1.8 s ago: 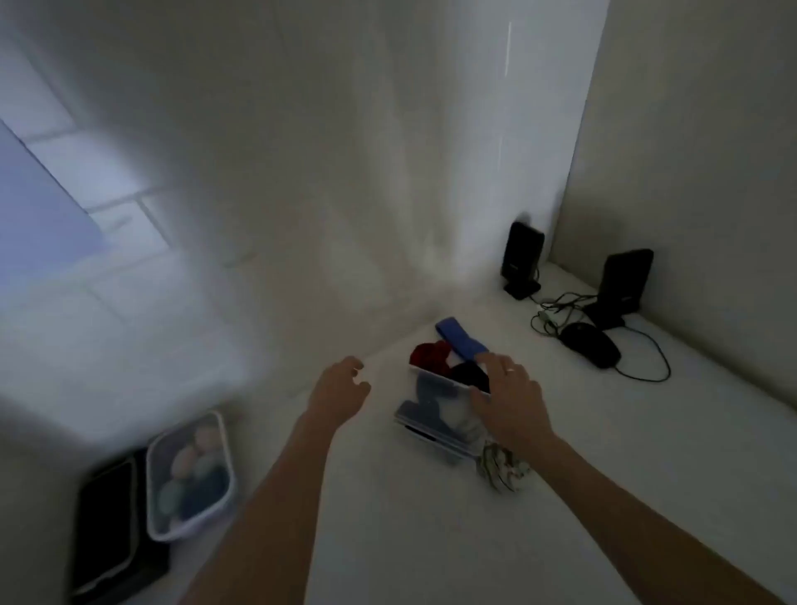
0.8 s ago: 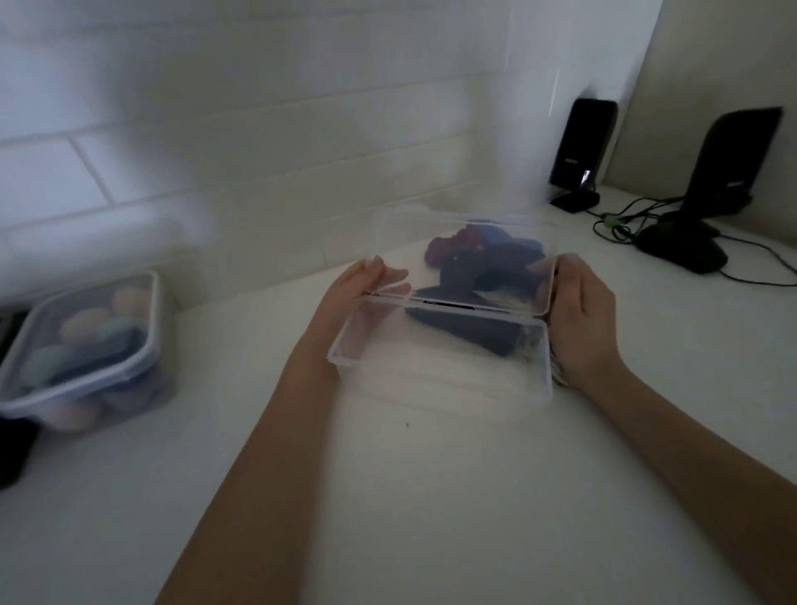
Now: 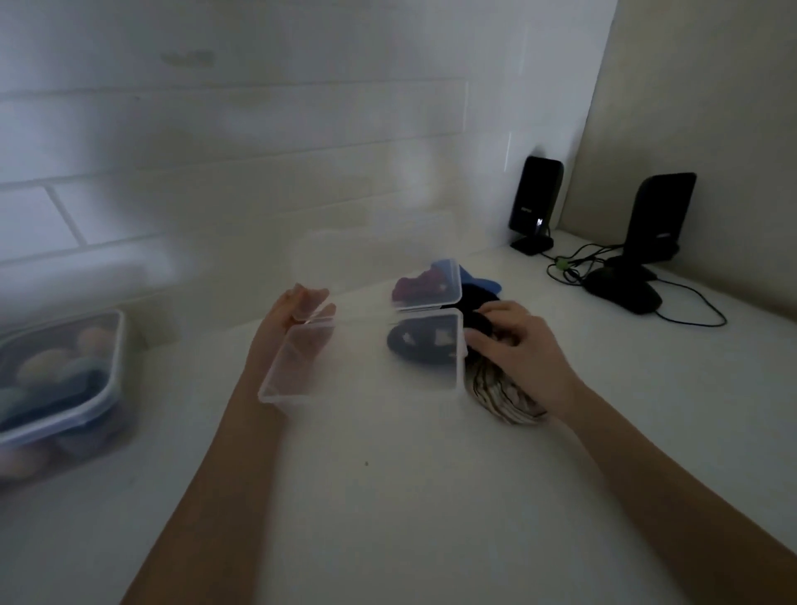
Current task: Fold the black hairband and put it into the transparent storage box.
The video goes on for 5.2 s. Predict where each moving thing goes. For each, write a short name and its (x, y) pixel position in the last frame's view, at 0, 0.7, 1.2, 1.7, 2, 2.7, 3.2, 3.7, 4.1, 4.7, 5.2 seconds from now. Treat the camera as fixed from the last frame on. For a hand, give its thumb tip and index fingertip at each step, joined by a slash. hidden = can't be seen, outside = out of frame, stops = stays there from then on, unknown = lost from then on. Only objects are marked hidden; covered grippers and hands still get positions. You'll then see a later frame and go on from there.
transparent hinged storage box: (370, 327) (414, 360) stops
black fabric hairband: (436, 339) (423, 304) (394, 337) (395, 330) (383, 312) (400, 293) (384, 302) (364, 315) (393, 303) (395, 312) (374, 361)
left hand: (303, 288)/(320, 295) (353, 308)/(337, 281) (408, 315)/(411, 282) (414, 324)/(419, 314) (398, 305)/(398, 303) (405, 312)/(373, 288) (347, 289)/(354, 298) (371, 301)/(388, 291) (395, 315)/(416, 293) (411, 303)/(412, 318) (371, 310)/(378, 307)
right hand: (463, 334)/(460, 329) (430, 261)/(413, 272) (395, 297)/(387, 286) (412, 287)/(406, 283) (414, 277)/(420, 294) (399, 310)/(398, 302) (387, 326)/(381, 299) (376, 348)/(367, 326) (400, 295)/(400, 301) (401, 302)/(406, 291) (383, 326)/(403, 319)

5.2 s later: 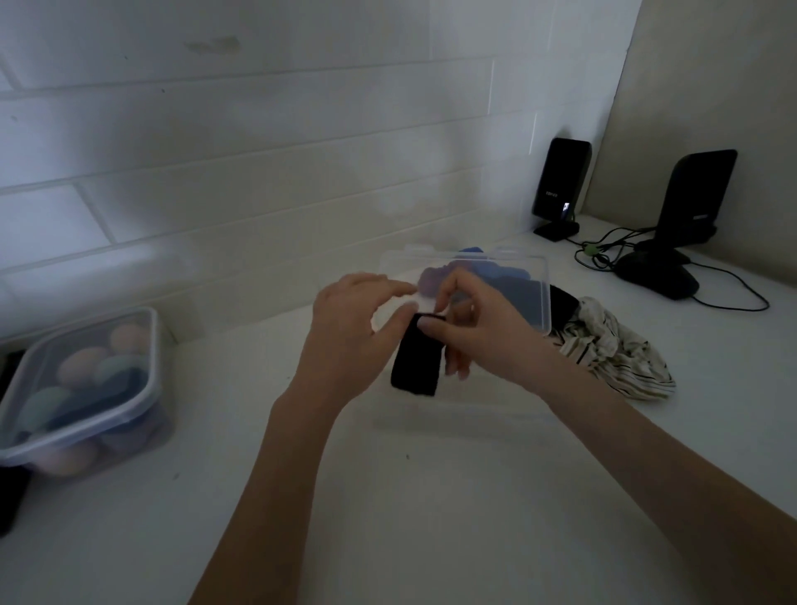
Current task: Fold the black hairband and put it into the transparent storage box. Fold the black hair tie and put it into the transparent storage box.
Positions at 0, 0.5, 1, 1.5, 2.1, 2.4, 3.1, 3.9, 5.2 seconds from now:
black fabric hairband: (418, 354) (388, 392) (386, 389) (388, 392) (392, 386) stops
black fabric hairband: (538, 303) (538, 303) (538, 303) (538, 303) (538, 303) (536, 302) (575, 265) (484, 259) (477, 286)
left hand: (409, 302)/(413, 299) (380, 357)/(391, 363) (393, 372)/(393, 365) (379, 361)/(386, 367) (379, 313)/(371, 332) (371, 314)/(369, 327) (448, 269)/(440, 252) (504, 315)/(484, 280) (473, 288)/(486, 262)
right hand: (419, 318)/(439, 311) (409, 379)/(393, 368) (389, 381)/(398, 368) (385, 386)/(386, 366) (568, 223)/(563, 224) (536, 303)/(552, 311) (527, 202)/(515, 232) (466, 256)/(485, 244) (457, 249)/(482, 238)

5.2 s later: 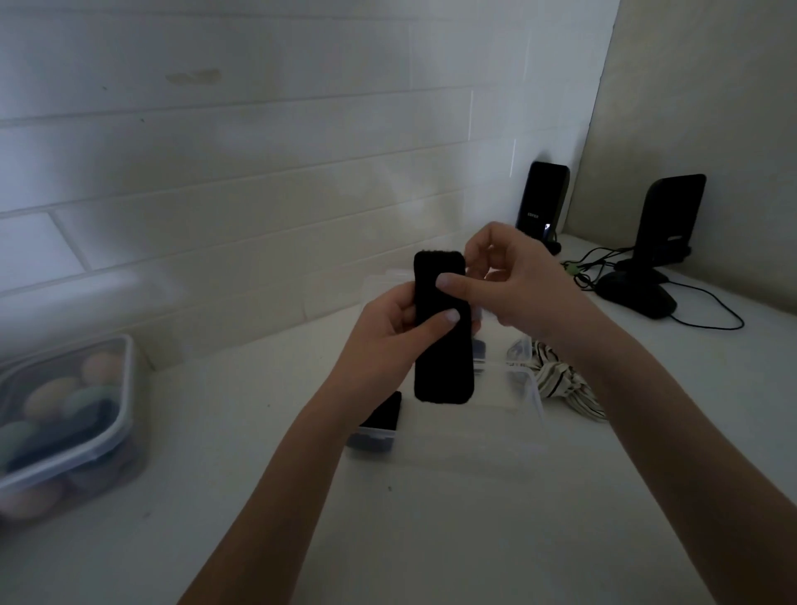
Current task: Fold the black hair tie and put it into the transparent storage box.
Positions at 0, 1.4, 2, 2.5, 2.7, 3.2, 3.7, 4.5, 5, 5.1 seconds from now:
black fabric hairband: (379, 422) (379, 422) (379, 422) (379, 422) (379, 422) (379, 422) (366, 411) (374, 421) (369, 418) (368, 418)
black fabric hairband: (442, 327) (415, 282) (395, 290) (421, 296) (428, 299) (434, 354) (409, 414) stops
left hand: (452, 315)/(464, 288) (400, 294)/(364, 280) (391, 291)/(402, 274) (408, 303)/(433, 281) (422, 288)/(442, 286) (423, 340)/(411, 327) (376, 391)/(386, 367) (379, 390)/(389, 379) (359, 373)/(385, 368) (370, 373)/(390, 373)
right hand: (435, 276)/(460, 265) (420, 294)/(410, 267) (398, 314)/(403, 301) (412, 279)/(437, 306) (418, 280)/(435, 269) (423, 315)/(438, 313) (410, 388)/(411, 386) (397, 414)/(410, 387) (394, 422)/(411, 386) (395, 426)/(410, 386)

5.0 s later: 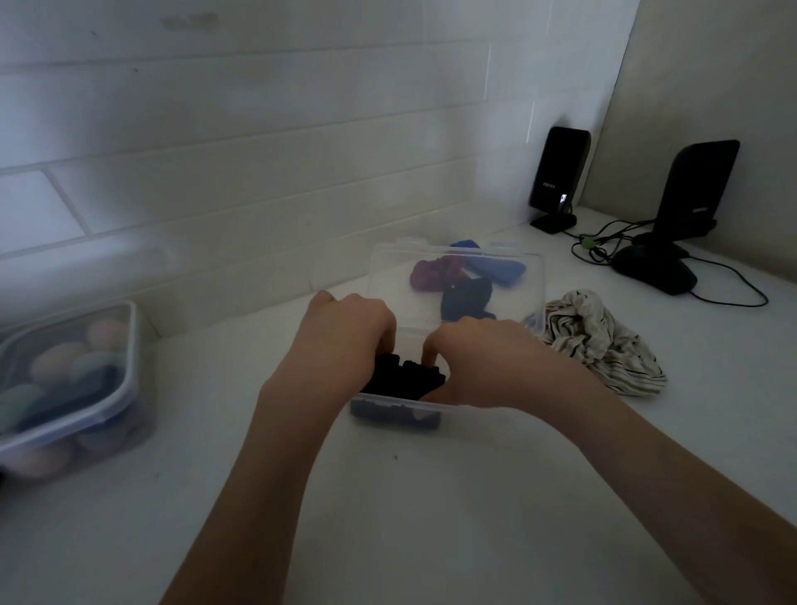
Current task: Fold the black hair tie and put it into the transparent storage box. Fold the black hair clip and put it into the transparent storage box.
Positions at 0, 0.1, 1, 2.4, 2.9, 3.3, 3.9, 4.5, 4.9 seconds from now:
black fabric hairband: (376, 387) (375, 387) (377, 404) (366, 399) stops
black fabric hairband: (467, 301) (467, 301) (467, 301) (467, 301) (467, 301) (460, 309) (566, 222) (547, 212) (462, 270)
left hand: (366, 344)/(392, 339) (377, 343)/(397, 344) (406, 373)/(394, 374) (375, 300)/(380, 309) (388, 304)/(392, 311) (390, 306)/(395, 313) (369, 301)/(352, 312) (365, 284)/(348, 304) (471, 301)/(469, 284)
right hand: (402, 393)/(419, 358) (402, 397)/(418, 357) (398, 401)/(401, 369) (532, 284)/(515, 264) (474, 337)/(454, 297) (487, 303)/(464, 317) (589, 190)/(600, 191) (557, 155)/(577, 143) (465, 224)/(467, 223)

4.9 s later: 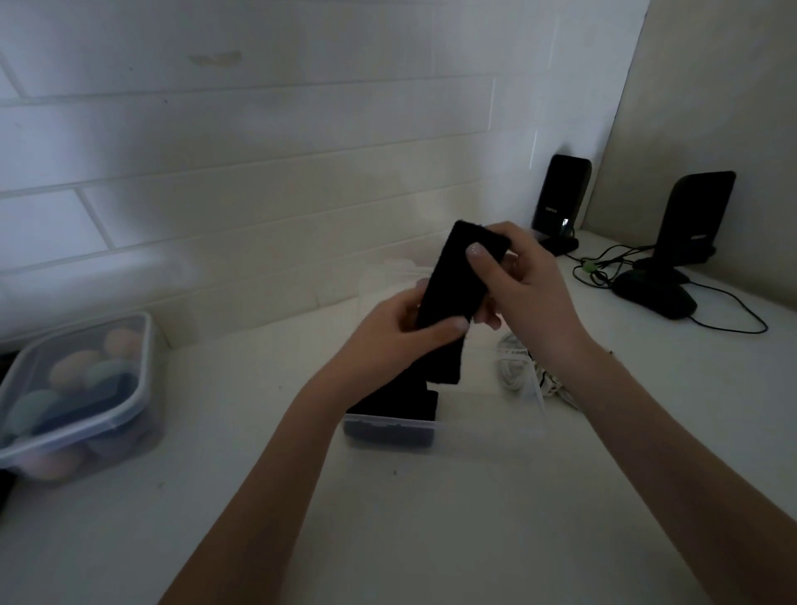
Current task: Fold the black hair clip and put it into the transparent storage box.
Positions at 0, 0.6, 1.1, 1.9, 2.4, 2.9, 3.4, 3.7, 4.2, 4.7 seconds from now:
black fabric hairband: (453, 297) (444, 334) (430, 330) (420, 320) (437, 339) (448, 338) (467, 384) (459, 400) (456, 407) (456, 408)
left hand: (470, 321)/(469, 305) (447, 318)/(475, 320) (430, 305)/(462, 296) (407, 291)/(457, 281) (457, 365)/(460, 300) (447, 331)/(442, 311) (407, 350)/(435, 356) (394, 352)/(413, 357) (421, 407)/(430, 384) (409, 405)/(434, 383)
right hand: (466, 247)/(468, 247) (446, 299)/(422, 267) (442, 329)/(407, 295) (459, 335)/(403, 319) (427, 317)/(419, 310) (442, 311)/(431, 317) (461, 367)/(470, 352) (451, 393)/(447, 386) (455, 413)/(448, 393) (447, 424)/(447, 392)

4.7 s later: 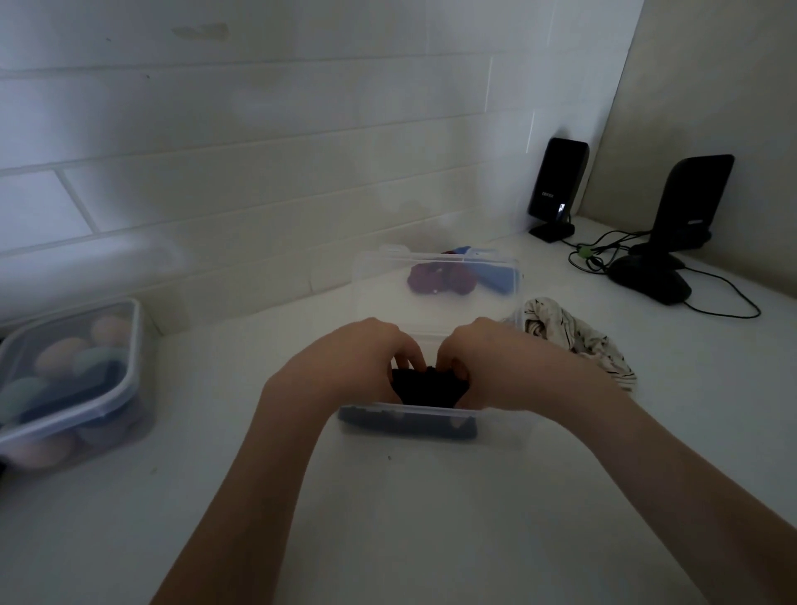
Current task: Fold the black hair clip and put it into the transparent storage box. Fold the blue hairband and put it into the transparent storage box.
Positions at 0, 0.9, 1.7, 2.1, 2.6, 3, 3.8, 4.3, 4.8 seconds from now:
blue fabric hairband: (489, 272) (489, 272) (499, 289) (584, 225) (467, 312) (475, 320) (481, 326) (492, 332) (493, 357)
left hand: (403, 391)/(428, 368) (390, 313)/(406, 315) (408, 321)/(424, 322) (448, 305)/(460, 298) (465, 305)/(472, 291) (473, 315)/(480, 290) (486, 343)/(482, 293) (497, 369)/(488, 318) (469, 348)/(492, 317)
right hand: (442, 409)/(442, 377) (520, 240)/(525, 260) (522, 296)/(532, 291) (600, 230)/(593, 217) (479, 312)/(471, 288) (484, 314)/(467, 288) (518, 318)/(503, 323) (493, 326)/(488, 305) (492, 333)/(481, 314)

